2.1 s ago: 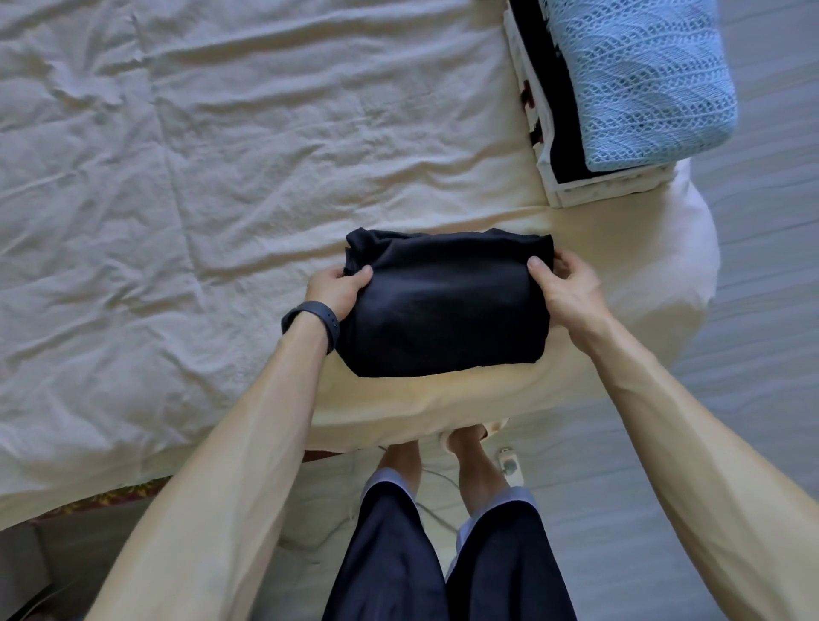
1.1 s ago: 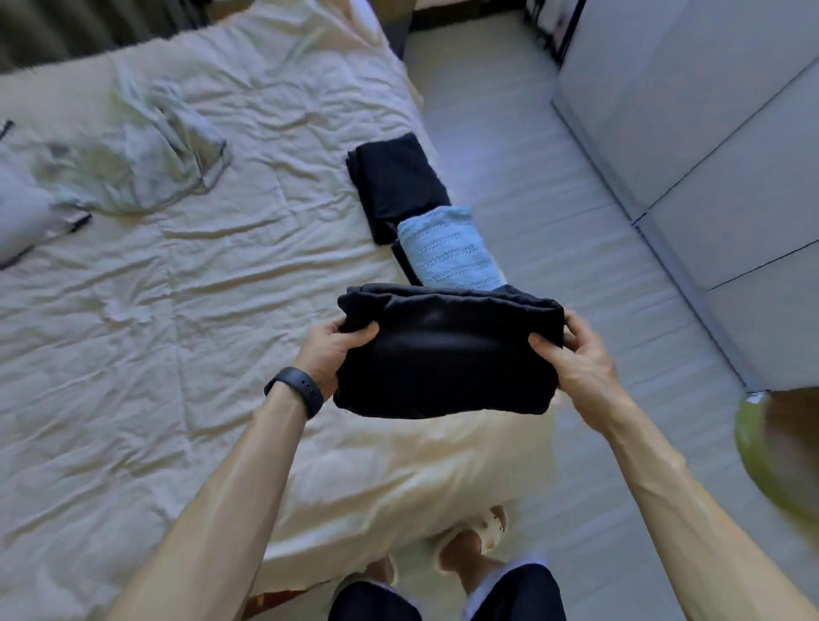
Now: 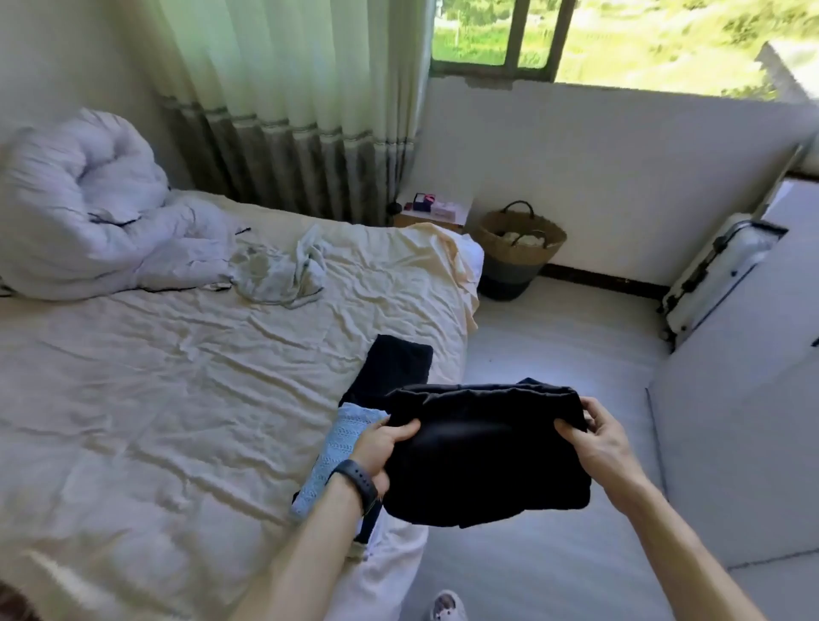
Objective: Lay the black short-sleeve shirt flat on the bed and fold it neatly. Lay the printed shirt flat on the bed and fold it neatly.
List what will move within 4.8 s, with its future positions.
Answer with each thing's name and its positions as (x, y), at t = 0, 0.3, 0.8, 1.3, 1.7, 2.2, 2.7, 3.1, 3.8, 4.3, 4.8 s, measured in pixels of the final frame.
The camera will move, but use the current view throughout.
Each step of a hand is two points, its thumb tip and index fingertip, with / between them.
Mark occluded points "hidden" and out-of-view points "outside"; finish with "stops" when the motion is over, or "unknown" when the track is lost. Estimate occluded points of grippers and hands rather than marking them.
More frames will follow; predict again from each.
folded black shirt: (488, 452) (457, 374) (403, 364) (391, 374) (394, 372) (394, 372) (394, 372) (394, 372) hidden hidden hidden
pale green printed button shirt: (279, 271) (279, 271) (279, 271) (279, 271) (279, 271) (279, 271) (279, 271) (305, 245) (341, 173) (321, 173) (328, 159)
left hand: (423, 426)/(424, 422) (410, 375)/(405, 376) (373, 373)/(370, 382) (357, 395)/(343, 407) (376, 363)/(354, 362) (363, 340)/(346, 346) (332, 286)/(321, 281) (327, 231)/(326, 222) (354, 160)/(320, 152) (269, 88)/(272, 95) (353, 79)/(330, 79)
right hand: (555, 422)/(553, 405) (495, 328)/(491, 320) (411, 321)/(405, 318) (386, 336)/(387, 333) (387, 342)/(372, 333) (384, 309)/(372, 309) (382, 281)/(371, 277) (359, 248)/(354, 239) (335, 63)/(333, 70) (368, 64)/(365, 72) (320, 33)/(323, 48)

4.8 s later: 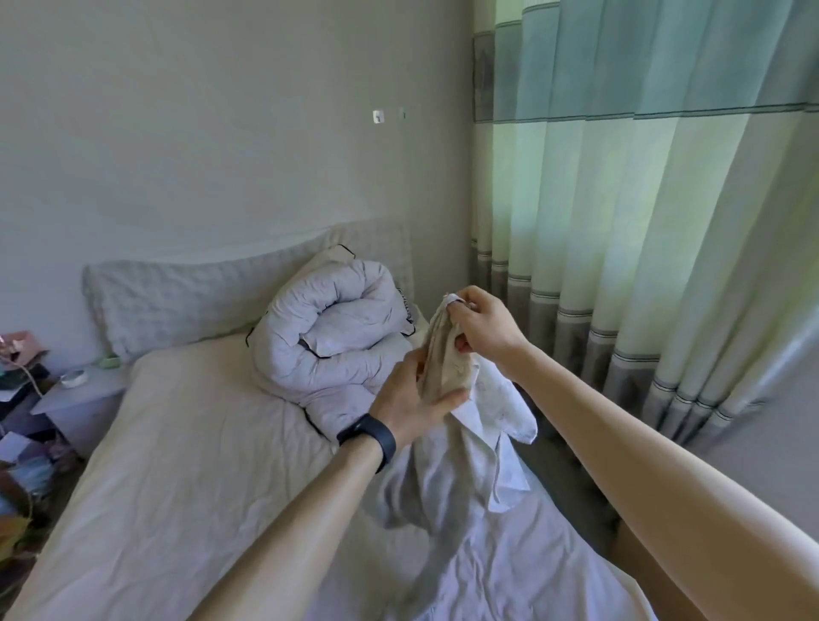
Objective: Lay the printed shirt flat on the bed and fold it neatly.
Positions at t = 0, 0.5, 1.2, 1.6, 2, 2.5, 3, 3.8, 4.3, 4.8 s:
pale green printed button shirt: (454, 435) (486, 441) (399, 475) (465, 446) (409, 465) (329, 500) (440, 455) (445, 507) (432, 576) (430, 582)
left hand: (470, 393)/(447, 365) (439, 336)/(444, 343) (353, 349)/(312, 327) (432, 341)/(430, 336) (387, 322)/(396, 321) (220, 411)/(225, 418) (398, 455)/(393, 461) (379, 396)/(389, 402) (336, 499)/(344, 498) (350, 521)/(335, 516)
right hand: (452, 301)/(459, 318) (538, 295)/(536, 296) (448, 369)/(453, 383) (498, 392)/(508, 349) (484, 423)/(474, 428) (422, 406)/(415, 399) (434, 374)/(426, 352) (510, 434)/(487, 471) (495, 489)/(514, 512) (471, 517)/(487, 504)

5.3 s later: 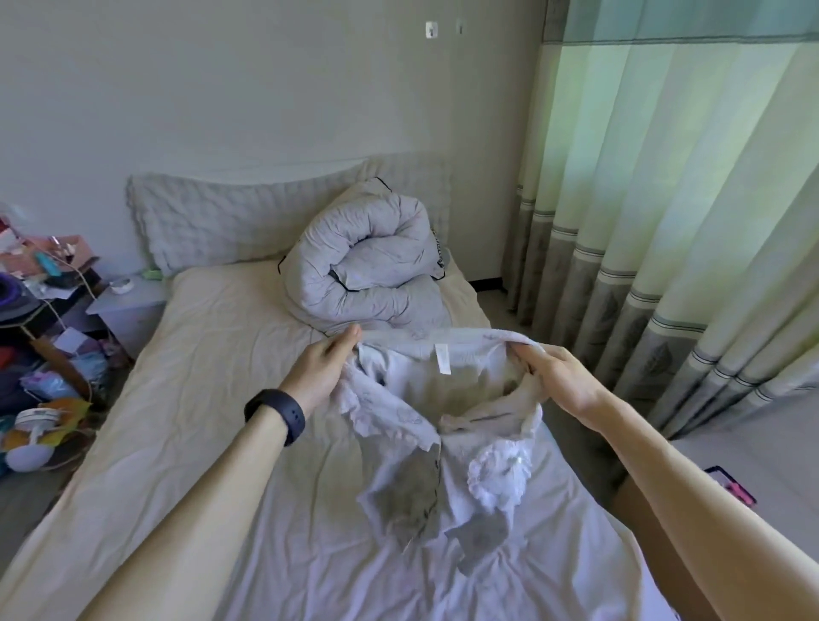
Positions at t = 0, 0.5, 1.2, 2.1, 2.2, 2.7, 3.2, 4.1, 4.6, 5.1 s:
pale green printed button shirt: (438, 448) (436, 465) (405, 425) (366, 501) (372, 488) (384, 473) (382, 480) (382, 482) (378, 486) (377, 491)
left hand: (358, 322)/(365, 348) (382, 388)/(351, 421) (327, 305)/(269, 311) (245, 380)/(211, 402) (260, 370)/(218, 393) (301, 405)/(297, 409) (314, 409)/(310, 413) (331, 587)/(295, 592) (274, 613)/outside (357, 605)/(362, 572)
right hand: (509, 341)/(507, 375) (507, 329)/(552, 363) (502, 323)/(506, 330) (484, 354)/(546, 377) (477, 345)/(536, 365) (431, 387)/(444, 390) (421, 389)/(425, 396) (461, 553)/(476, 559) (487, 581)/(489, 584) (420, 597)/(415, 570)

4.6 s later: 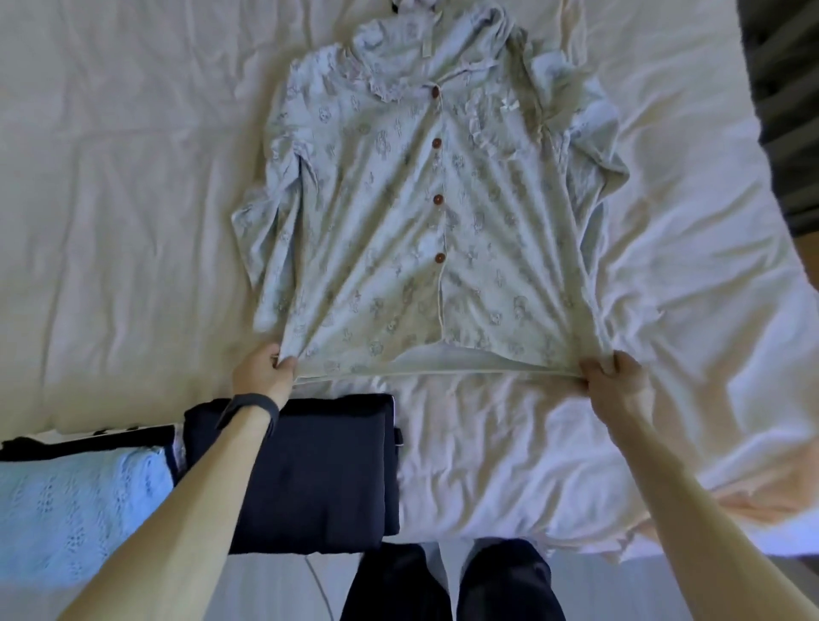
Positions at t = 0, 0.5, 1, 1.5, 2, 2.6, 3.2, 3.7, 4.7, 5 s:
pale green printed button shirt: (435, 211) (432, 219) (431, 233) (433, 225) (460, 201) (521, 146) (495, 166) (477, 176) (445, 212) (471, 206)
left hand: (284, 358)/(279, 373) (395, 362)/(403, 325) (402, 381)/(401, 371) (465, 320)/(454, 310) (538, 259)/(541, 204) (636, 156)/(631, 137) (623, 164)/(605, 126) (487, 98)/(487, 112) (500, 78)/(473, 81) (526, 64)/(520, 84)
right hand: (587, 363)/(587, 366) (484, 365)/(482, 335) (480, 393)/(472, 377) (583, 286)/(595, 290) outside (768, 132)/(744, 158) (796, 109)/(801, 103) (496, 178)/(485, 147) (540, 142)/(549, 163) (556, 147)/(557, 161)

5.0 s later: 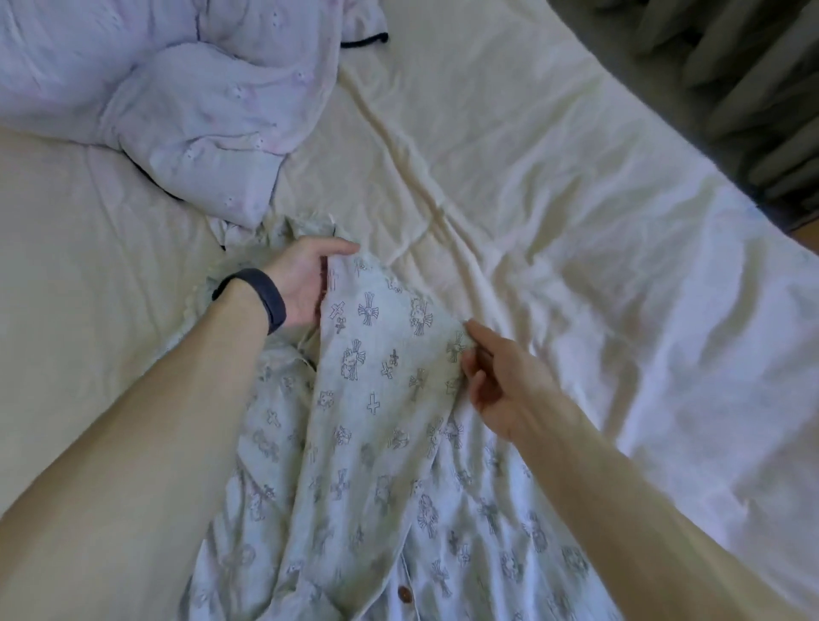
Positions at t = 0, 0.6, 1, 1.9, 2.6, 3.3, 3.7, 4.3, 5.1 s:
pale green printed button shirt: (384, 474) (388, 467) (379, 465) (375, 467) (379, 449) (381, 487) (326, 518) (298, 483) (286, 514)
left hand: (365, 259)/(375, 274) (378, 265)/(373, 247) (304, 516)/(286, 520) (285, 605)/outside outside outside outside outside outside
right hand: (456, 328)/(468, 339) (445, 335)/(459, 353) (402, 528)/(426, 535) outside outside outside/(235, 564) (235, 599)/(245, 559) (161, 521)/(149, 504) (164, 558)/(176, 535)

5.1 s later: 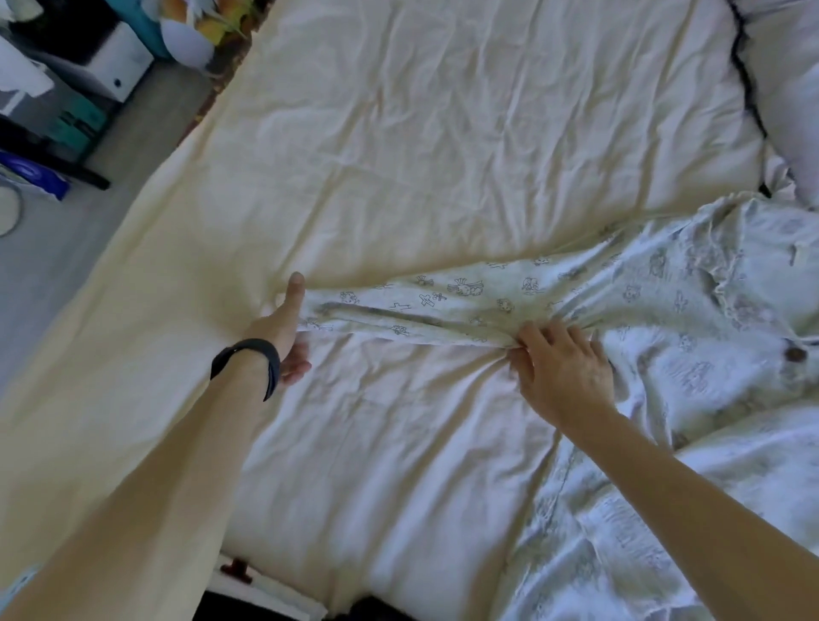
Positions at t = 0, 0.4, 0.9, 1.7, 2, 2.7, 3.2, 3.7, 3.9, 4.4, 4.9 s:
pale green printed button shirt: (704, 448) (712, 458) (679, 449) (805, 512) (730, 487) (729, 476) (721, 463) (705, 460) (705, 460) (691, 456) (713, 471)
left hand: (303, 272)/(308, 339) (290, 283)/(271, 254) (302, 283)/(292, 284) outside (646, 424)/(627, 360) (583, 336)/(590, 323) (610, 312)/(590, 333) (705, 346)/(700, 294) (683, 324)/(672, 278) (569, 589)/(512, 551) outside/(516, 615)
right hand: (517, 351)/(527, 342) (541, 357)/(548, 356) (431, 390)/(430, 351) outside outside (694, 236)/(704, 255) (656, 218)/(652, 223) (792, 445)/(804, 403) outside outside outside

